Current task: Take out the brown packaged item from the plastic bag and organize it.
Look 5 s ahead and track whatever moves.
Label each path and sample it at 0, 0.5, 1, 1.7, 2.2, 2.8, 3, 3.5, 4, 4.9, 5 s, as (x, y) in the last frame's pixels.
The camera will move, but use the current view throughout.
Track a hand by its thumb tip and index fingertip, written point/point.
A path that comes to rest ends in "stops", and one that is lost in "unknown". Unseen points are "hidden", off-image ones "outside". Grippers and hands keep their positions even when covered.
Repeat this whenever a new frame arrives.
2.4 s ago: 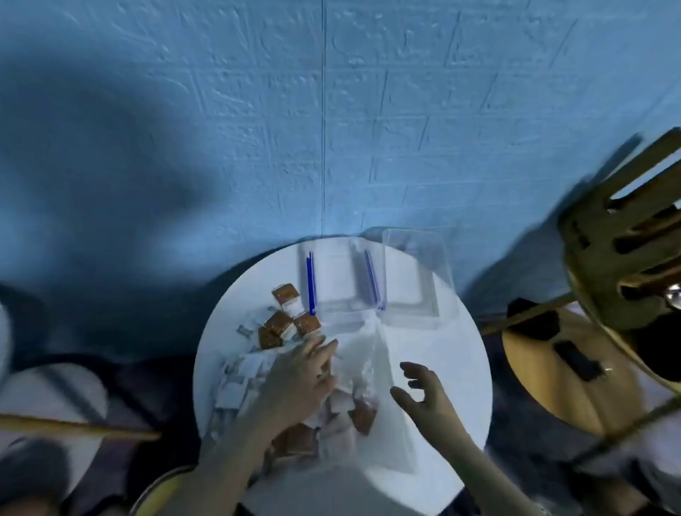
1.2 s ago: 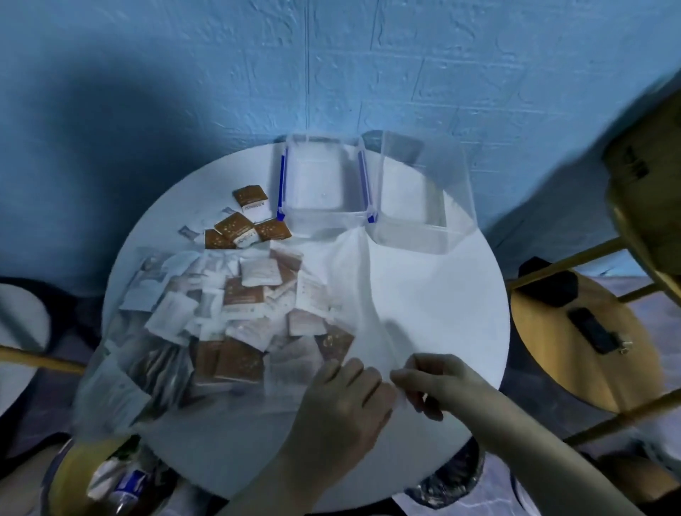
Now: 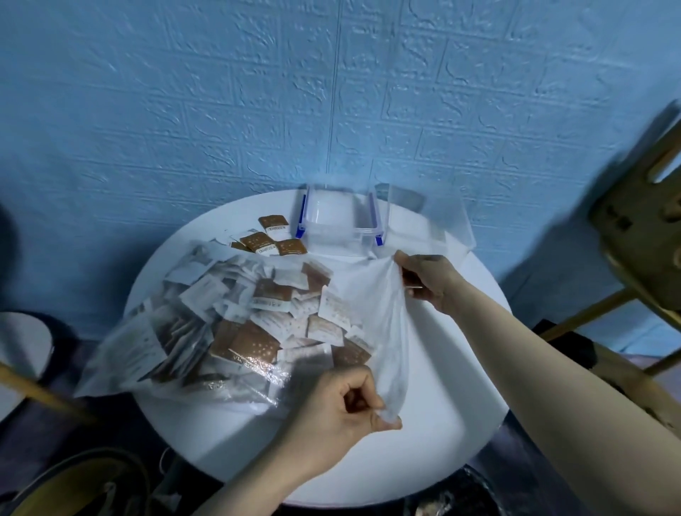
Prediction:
clear plastic bag of sachets: (250, 330) (279, 336) (268, 325) (261, 332) (274, 338) (221, 312) (222, 307) (215, 316) (217, 311) (222, 319) (222, 319)
brown and white sachet: hidden hidden hidden hidden hidden (359, 327) (363, 324) (364, 318) (405, 298) (376, 322) (373, 318)
right hand: (393, 254)/(396, 267) (417, 348)/(405, 337) (397, 377)/(387, 330) (365, 336)/(348, 293) (354, 335)/(344, 281) (345, 363)/(354, 299) (350, 359)/(355, 295) (372, 337)/(369, 311) (393, 300)/(390, 305) (384, 315)/(389, 325) (385, 310)/(379, 321)

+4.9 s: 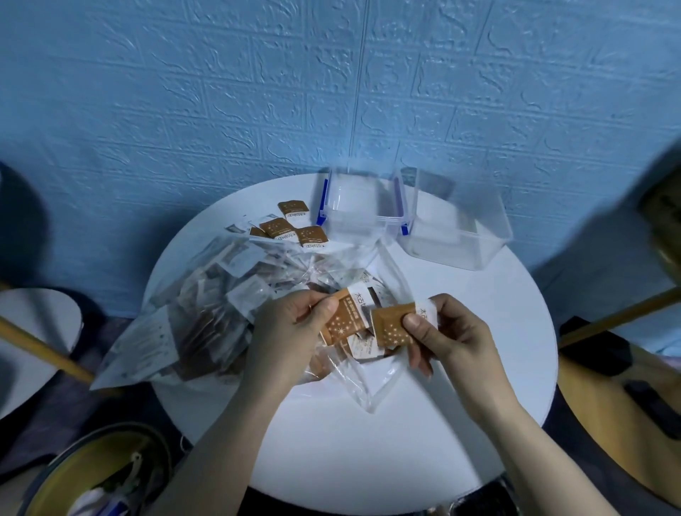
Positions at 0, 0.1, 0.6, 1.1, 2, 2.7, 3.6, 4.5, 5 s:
clear plastic bag of sachets: (239, 314) (239, 314) (239, 314) (239, 314) (239, 314) (244, 303) (259, 288) (266, 294) (266, 294)
stack of brown and white sachets: (343, 314) (343, 315) (329, 316) (332, 309) (380, 366) (322, 349) (320, 370) (365, 387) (366, 398)
brown and white sachet: hidden hidden hidden (396, 287) (406, 348) hidden hidden hidden hidden
brown and white sachet: hidden hidden hidden hidden hidden (370, 326) (377, 327) (382, 362) hidden
left hand: (333, 300)/(342, 306) (333, 302)/(342, 307) (339, 316)/(335, 314) (326, 304)/(334, 306) (378, 350)/(382, 343) (315, 341)/(315, 332) (320, 360)/(310, 354) (369, 391)/(365, 356) (364, 392)/(357, 387)
right hand: (412, 315)/(416, 325) (412, 309)/(405, 320) (381, 322)/(387, 330) (401, 297)/(401, 310) (420, 353)/(420, 353) (359, 342)/(378, 305) (365, 343)/(367, 325) (410, 371)/(398, 364) (385, 388)/(385, 359)

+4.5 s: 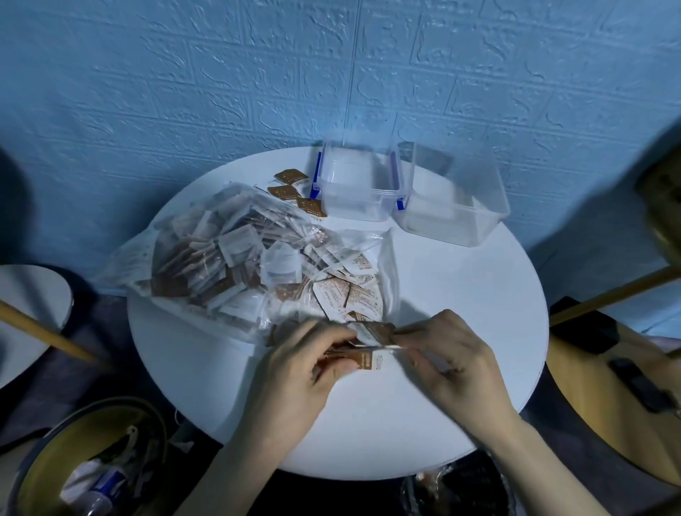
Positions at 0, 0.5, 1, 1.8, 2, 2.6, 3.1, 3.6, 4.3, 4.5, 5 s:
stack of brown and white sachets: (356, 359) (357, 369) (361, 373) (374, 354) (375, 366) (349, 358) (356, 360) (356, 361) (383, 382) (384, 380) (378, 376)
brown and white sachet: hidden (375, 338) (390, 334) (419, 320) (399, 337) hidden hidden hidden hidden hidden hidden
brown and white sachet: hidden hidden hidden hidden hidden (397, 343) (422, 372) (398, 370) hidden hidden hidden
left hand: (361, 362)/(357, 328) (356, 363)/(349, 359) (359, 367)/(348, 349) (379, 345)/(360, 337) (383, 362)/(364, 350) (351, 359)/(347, 311) (353, 361)/(363, 348) (358, 359)/(364, 354) (378, 400)/(385, 336) (383, 400)/(387, 334) (370, 406)/(370, 363)
right hand: (402, 343)/(390, 336) (377, 360)/(377, 331) (382, 344)/(378, 337) (433, 324)/(436, 324) (419, 353)/(425, 347) (386, 356)/(387, 323) (432, 363)/(446, 370) (414, 375)/(434, 373) (387, 412)/(397, 358) (387, 403)/(389, 355) (376, 399)/(375, 359)

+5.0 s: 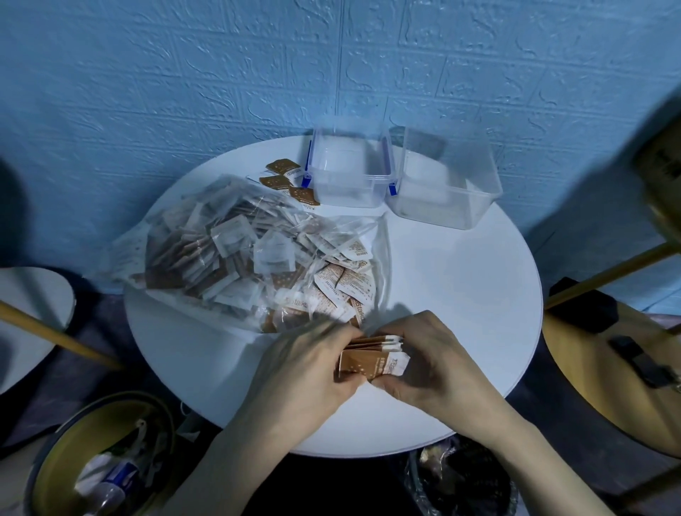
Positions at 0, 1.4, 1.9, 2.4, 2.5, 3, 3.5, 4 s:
stack of brown and white sachets: (372, 357) (356, 363) stops
brown and white sachet: hidden (392, 313) (396, 318) (366, 333) hidden hidden hidden hidden
left hand: (365, 387)/(364, 345) (368, 393)/(352, 313) (369, 381)/(359, 321) (370, 387)/(355, 314) (369, 382)/(355, 323) (370, 381)/(355, 337) stops
right hand: (371, 380)/(368, 341) (411, 311)/(414, 310) (389, 329)/(387, 314) (368, 333)/(359, 332) (368, 318)/(361, 319) (347, 257)/(350, 249) (389, 296)/(392, 280) (372, 324)/(349, 275)

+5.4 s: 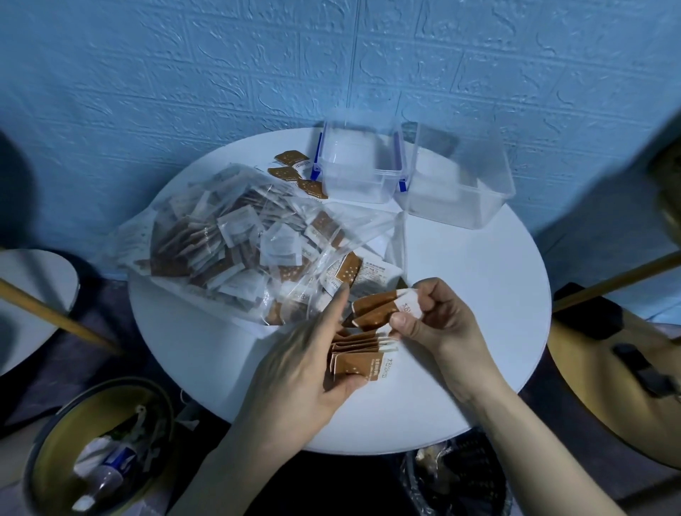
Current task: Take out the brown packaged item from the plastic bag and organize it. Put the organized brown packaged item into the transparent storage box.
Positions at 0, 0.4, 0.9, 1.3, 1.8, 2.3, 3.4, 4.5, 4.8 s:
stack of brown and white sachets: (361, 356) (367, 353) (385, 353) (390, 351) (388, 357) (383, 340) (357, 342) (354, 114) (358, 116)
left hand: (368, 388)/(344, 286) (369, 385)/(355, 295) (391, 378)/(369, 299) (384, 389)/(374, 305) (381, 397)/(378, 326) (400, 374)/(377, 312) (378, 381)/(360, 304) (359, 136)/(354, 118) (357, 127)/(350, 108)
right hand: (390, 322)/(412, 308) (403, 319)/(380, 322) (422, 344)/(405, 290) (393, 372)/(387, 313) (387, 387)/(378, 322) (399, 373)/(394, 311) (360, 376)/(355, 311) (352, 140)/(358, 100) (356, 137)/(360, 114)

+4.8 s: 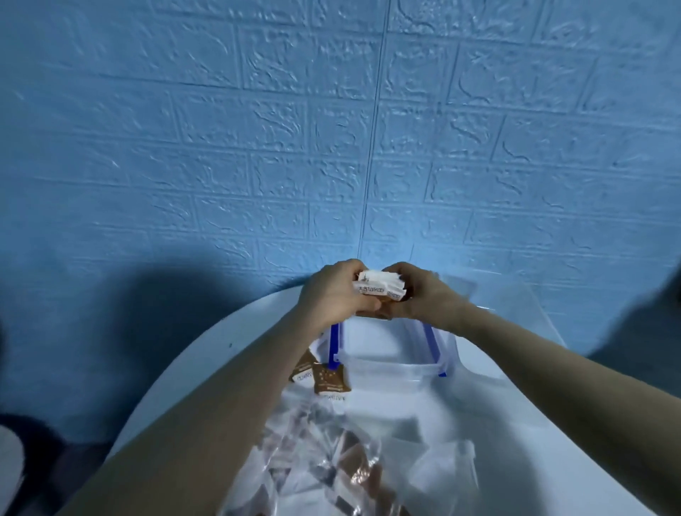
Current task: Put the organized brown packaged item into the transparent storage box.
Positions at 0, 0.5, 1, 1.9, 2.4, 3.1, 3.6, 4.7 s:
clear plastic bag of sachets: (340, 463) (340, 463) (340, 463) (340, 463) (340, 463) (340, 463) (340, 463) outside
stack of brown and white sachets: (379, 289) (362, 289) (356, 295) (360, 290) (357, 290) (355, 295) (354, 296) (365, 355)
left hand: (381, 304)/(370, 281) (364, 295)/(352, 259) (350, 310)/(346, 280) (356, 298)/(345, 261) (351, 304)/(343, 258) (354, 302)/(350, 261) (355, 301)/(343, 264) outside
right hand: (379, 314)/(381, 285) (363, 309)/(367, 286) (362, 309)/(369, 296) (354, 310)/(356, 305) (349, 316)/(359, 316) (357, 311)/(365, 306) (359, 308)/(366, 301) outside

